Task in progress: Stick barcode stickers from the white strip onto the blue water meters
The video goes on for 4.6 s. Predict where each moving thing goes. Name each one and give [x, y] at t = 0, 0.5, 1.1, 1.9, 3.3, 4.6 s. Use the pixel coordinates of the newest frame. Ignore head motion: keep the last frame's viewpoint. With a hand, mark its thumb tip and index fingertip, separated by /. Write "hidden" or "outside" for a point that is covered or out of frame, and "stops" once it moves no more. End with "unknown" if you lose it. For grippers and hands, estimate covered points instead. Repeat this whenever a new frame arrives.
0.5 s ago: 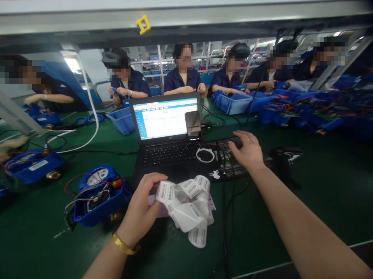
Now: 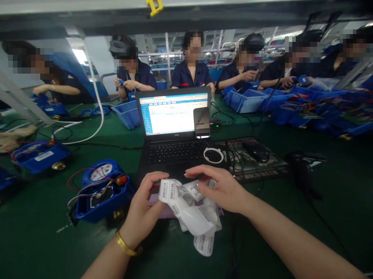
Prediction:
white strip of barcode stickers: [191, 211] [186, 211] [186, 206] [184, 202] [184, 210] [187, 221]
small white barcode sticker: hidden hidden hidden hidden [172, 186] [173, 204]
left hand: [167, 193]/[167, 178] [164, 193]/[159, 176] [165, 194]/[158, 172] [172, 202]/[172, 185] [163, 192]/[157, 188] [165, 201]/[168, 205]
right hand: [198, 184]/[187, 175] [181, 212]/[169, 190] [186, 203]/[175, 184] [180, 187]/[176, 176] [185, 193]/[179, 195] [184, 195]/[180, 201]

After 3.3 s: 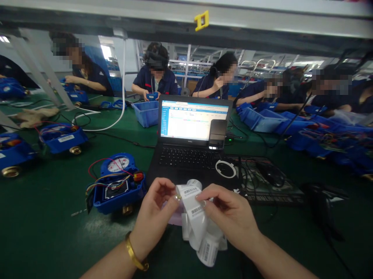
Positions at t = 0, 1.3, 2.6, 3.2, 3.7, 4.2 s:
white strip of barcode stickers: [199, 219] [200, 230] [201, 225] stops
small white barcode sticker: [191, 191] [189, 210] [119, 204] [121, 202] stops
left hand: [182, 195]/[174, 190] [179, 205]/[184, 210] [104, 212]/[110, 203] [107, 209]/[112, 202] [109, 208]/[111, 202] [111, 203]/[111, 203]
right hand: [203, 201]/[197, 202] [202, 203]/[197, 208] [134, 199]/[131, 201] stops

